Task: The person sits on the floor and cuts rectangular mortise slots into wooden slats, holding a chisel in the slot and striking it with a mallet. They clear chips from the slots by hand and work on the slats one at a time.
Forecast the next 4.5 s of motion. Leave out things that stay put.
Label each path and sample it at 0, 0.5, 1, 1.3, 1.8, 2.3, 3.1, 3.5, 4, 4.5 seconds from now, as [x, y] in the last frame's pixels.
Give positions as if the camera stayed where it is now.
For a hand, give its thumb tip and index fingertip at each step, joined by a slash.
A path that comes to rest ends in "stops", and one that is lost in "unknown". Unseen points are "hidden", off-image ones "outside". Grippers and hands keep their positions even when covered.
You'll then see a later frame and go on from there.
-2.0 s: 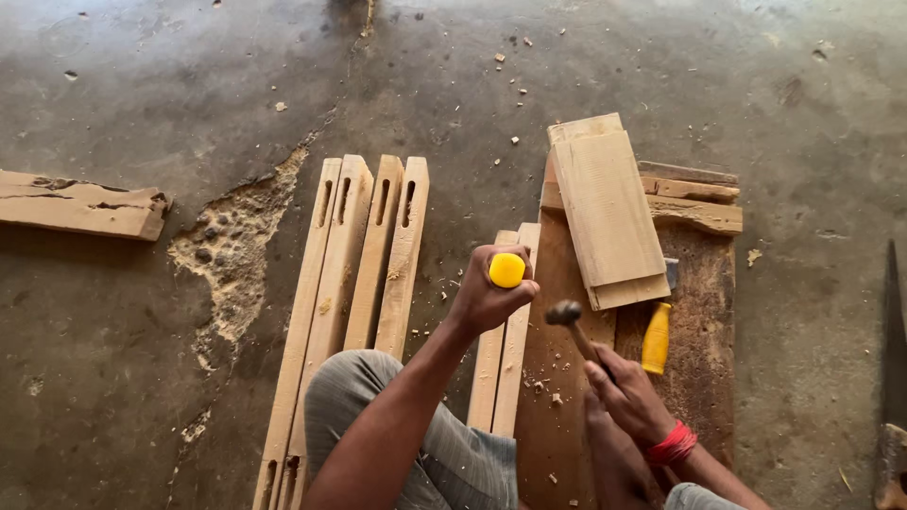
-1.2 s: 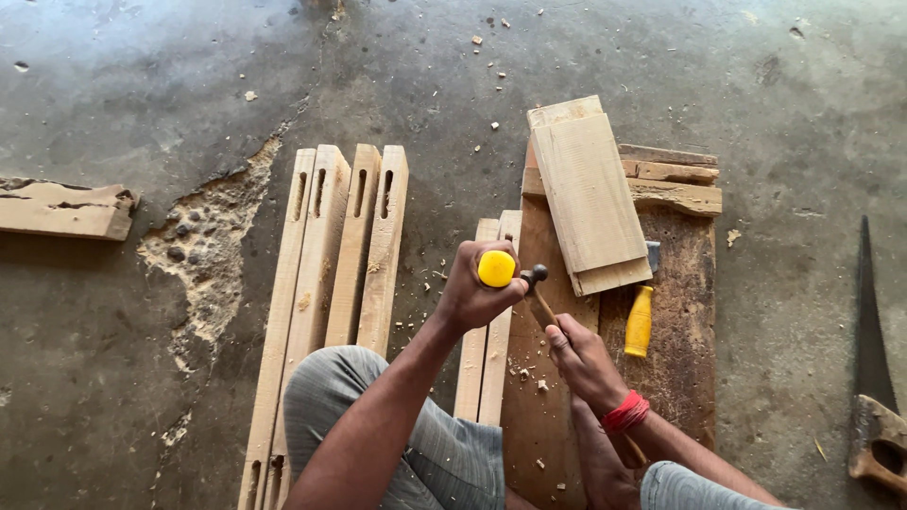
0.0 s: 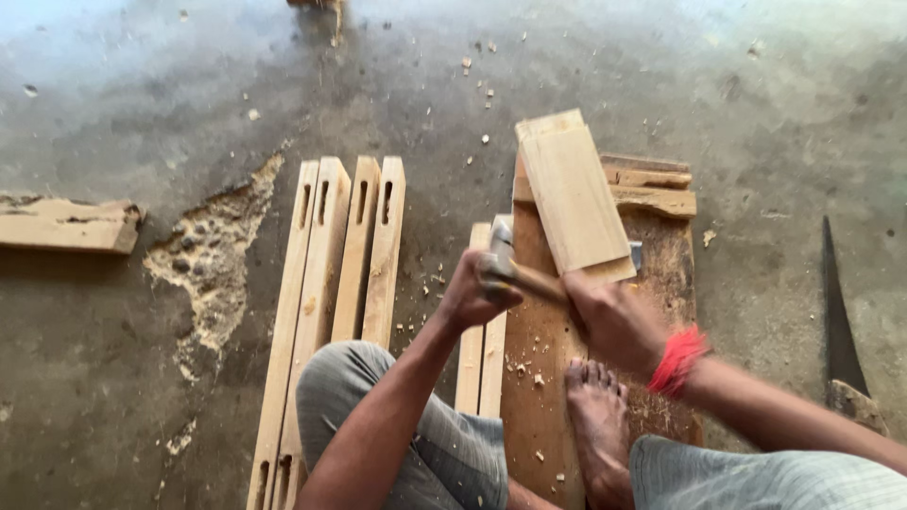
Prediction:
yellow-handled mortise chisel: [489, 269] [499, 262] [495, 263] [493, 262] [494, 272] [491, 270] [490, 271] [484, 253] [485, 356] [496, 261]
wooden-handled hammer: [530, 280] [637, 241] [728, 211] [530, 249] [529, 265] [542, 301] [562, 260] [566, 312] [565, 352] [563, 349]
left hand: [523, 286]/[510, 295] [518, 278]/[502, 278] [510, 286]/[502, 282] [512, 277]/[504, 278] [511, 282]/[496, 277] [515, 278]/[512, 283] [509, 292]/[500, 289] [509, 265]/[509, 263] [509, 365]/[501, 353] [532, 279]/[518, 274]
right hand: [581, 292]/[581, 290] [665, 221]/[624, 203] [804, 150]/[807, 133] [583, 288]/[584, 281] [570, 304]/[563, 290] [557, 308]/[557, 300] [579, 292]/[584, 288] [578, 346]/[581, 349] [567, 387]/[570, 392] [565, 383]/[566, 384]

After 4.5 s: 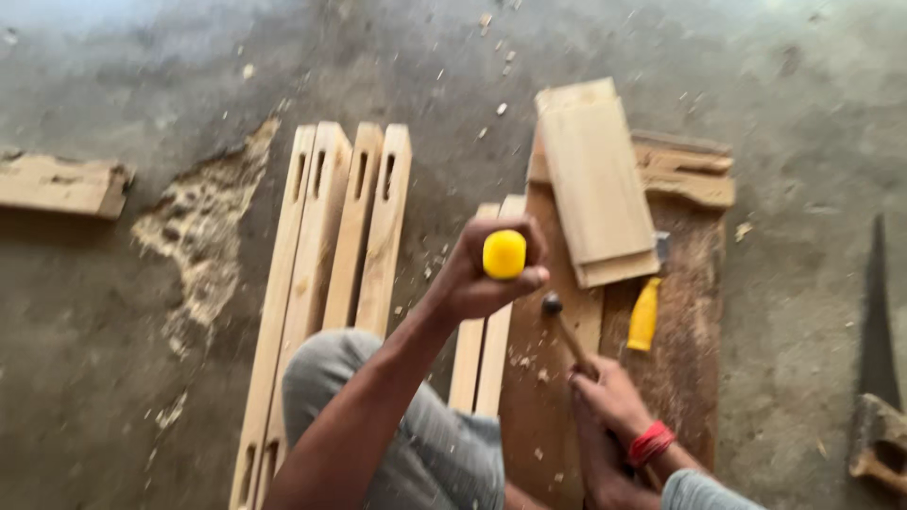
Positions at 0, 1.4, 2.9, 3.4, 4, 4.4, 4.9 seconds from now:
wooden-handled hammer: [571, 341] [574, 341] [854, 223] [763, 272] [773, 220] [808, 282] [659, 141]
left hand: [543, 276]/[527, 270] [527, 274]/[513, 273] [518, 277]/[509, 272] [516, 279]/[509, 274] [511, 278]/[502, 270] stops
right hand: [571, 376]/[571, 378] [573, 375]/[571, 377] [665, 246]/[645, 244] [839, 162]/[818, 233] [731, 231]/[726, 230] [733, 212]/[714, 209] [683, 253]/[682, 243]

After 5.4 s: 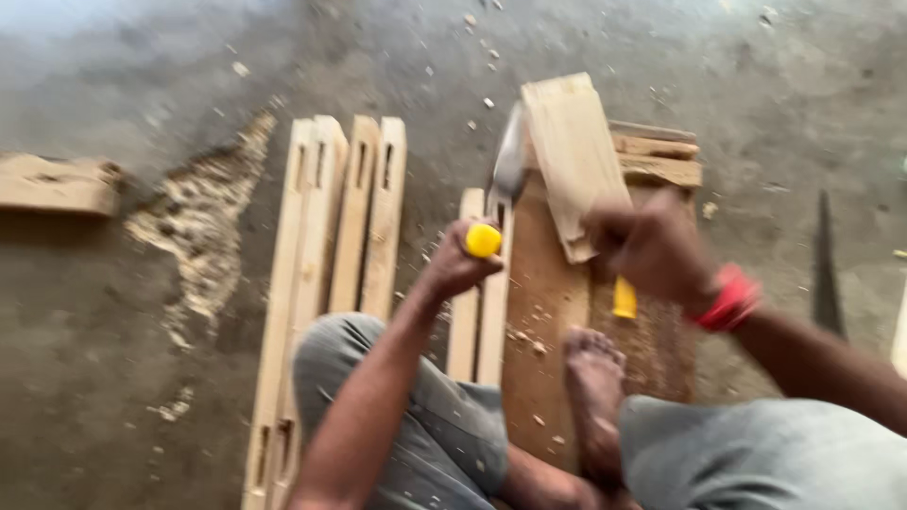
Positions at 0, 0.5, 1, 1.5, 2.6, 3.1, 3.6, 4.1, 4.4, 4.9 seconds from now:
yellow-handled mortise chisel: [482, 241] [483, 246] [480, 247] [483, 190] [433, 236] [470, 233] [495, 233] [492, 233] [481, 239] [483, 240]
wooden-handled hammer: [553, 195] [578, 172] [553, 259] [543, 315] [543, 314] [545, 317] [547, 315] [731, 260] [552, 243] [541, 244]
left hand: [497, 260]/[489, 253] [501, 263]/[494, 256] [497, 265]/[492, 255] [511, 188]/[512, 185] [474, 232]/[463, 241] [500, 240]/[492, 245] [517, 243]/[503, 246] [511, 246]/[492, 247] stops
right hand: [614, 240]/[607, 246] [606, 230]/[594, 236] [573, 301]/[581, 289] [557, 345]/[569, 334] [554, 346]/[568, 335] [554, 346]/[568, 337] [557, 346]/[567, 338] [771, 206]/[744, 250] [578, 281]/[577, 286] [557, 275]/[570, 289]

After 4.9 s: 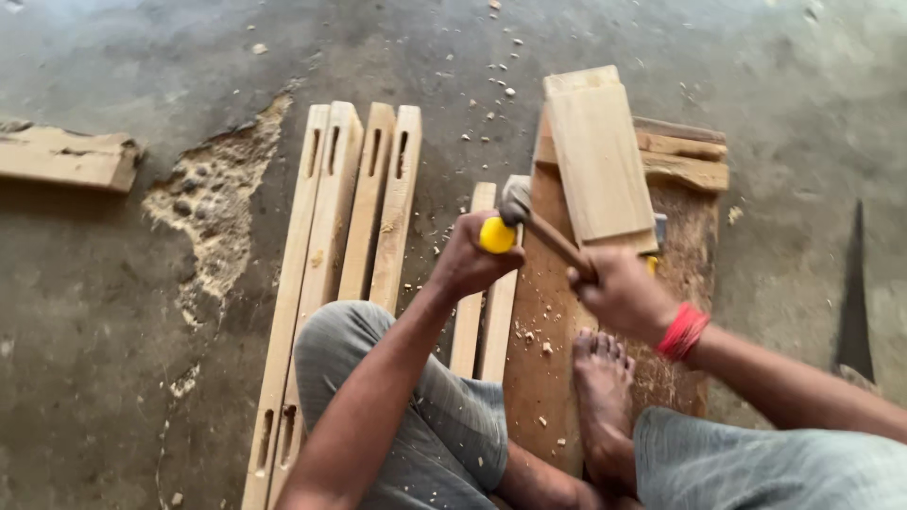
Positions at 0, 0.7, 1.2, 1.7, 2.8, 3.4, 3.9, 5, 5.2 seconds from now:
yellow-handled mortise chisel: [496, 235] [495, 228] [497, 232] [493, 235] [482, 239] [481, 195] [475, 311] [483, 230] [486, 233]
wooden-handled hammer: [556, 242] [572, 191] [569, 207] [555, 238] [549, 255] [567, 318] stops
left hand: [520, 245]/[506, 240] [519, 247]/[503, 249] [518, 246]/[506, 247] [522, 251]/[509, 244] [510, 258]/[500, 252] [511, 178]/[506, 185] [496, 321]/[494, 305] [512, 241]/[502, 246] [516, 245]/[503, 248]
right hand: [570, 276]/[582, 290] [610, 239]/[610, 245] [618, 263]/[603, 254] [580, 283]/[581, 282] [569, 293]/[581, 302] [575, 356]/[575, 346] [566, 357]/[577, 353] stops

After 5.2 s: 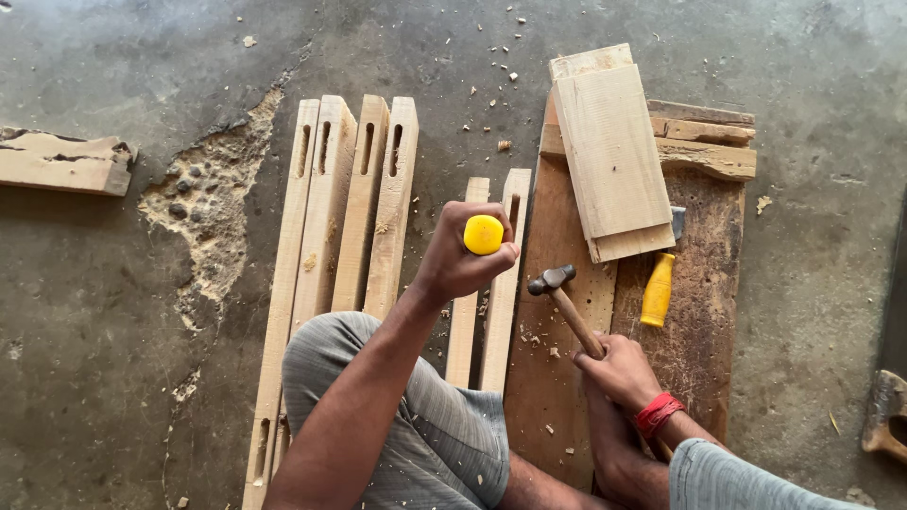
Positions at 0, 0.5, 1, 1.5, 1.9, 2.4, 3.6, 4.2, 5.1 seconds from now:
yellow-handled mortise chisel: [483, 235] [485, 225] [484, 220] [461, 228] [493, 231] [484, 221] [476, 222] [478, 222] [477, 237]
wooden-handled hammer: [572, 319] [572, 318] [573, 318] [590, 285] [531, 266] [640, 141] [785, 219] [804, 153] [549, 205]
left hand: [515, 248]/[502, 251] [518, 243]/[507, 246] [513, 241]/[503, 241] [493, 247]/[489, 246] [515, 259]/[504, 253] [507, 240]/[502, 246] [502, 245]/[497, 247] [504, 244]/[497, 247] [507, 254]/[495, 244]
right hand: [577, 356]/[589, 360] [577, 355]/[588, 358] [577, 355]/[588, 355] [602, 332]/[608, 339] [579, 288]/[582, 273] [649, 229]/[638, 237] [701, 180]/[675, 184] [692, 178]/[687, 170] [591, 271]/[584, 260]

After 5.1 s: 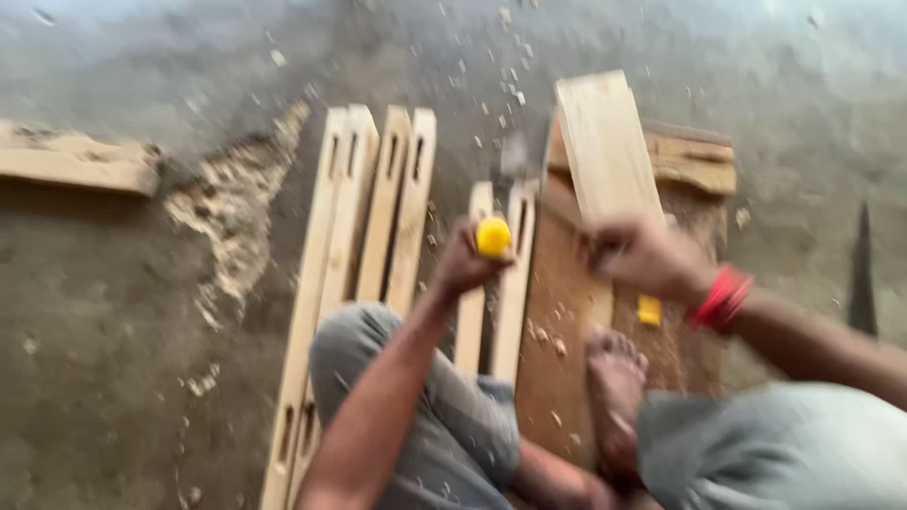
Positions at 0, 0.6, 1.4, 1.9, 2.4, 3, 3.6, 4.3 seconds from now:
yellow-handled mortise chisel: [492, 238] [484, 234] [487, 240] [419, 214] [439, 217] [448, 218] [463, 220] [477, 235]
wooden-handled hammer: [560, 208] [548, 204] [561, 254] [571, 340] [571, 330] [570, 329] [590, 296] [556, 141]
left hand: [519, 253]/[509, 244] [510, 251]/[499, 248] [511, 256]/[509, 250] [471, 211]/[460, 213] [469, 216]/[459, 220] [478, 219]/[470, 223] [494, 234]/[488, 239] [503, 250]/[495, 252]
right hand: [596, 267]/[591, 258] [600, 258]/[592, 256] [583, 286]/[589, 294] [587, 378]/[592, 372] [582, 361]/[598, 364] [582, 361]/[599, 364] [587, 331]/[597, 339] [592, 190]/[574, 198]

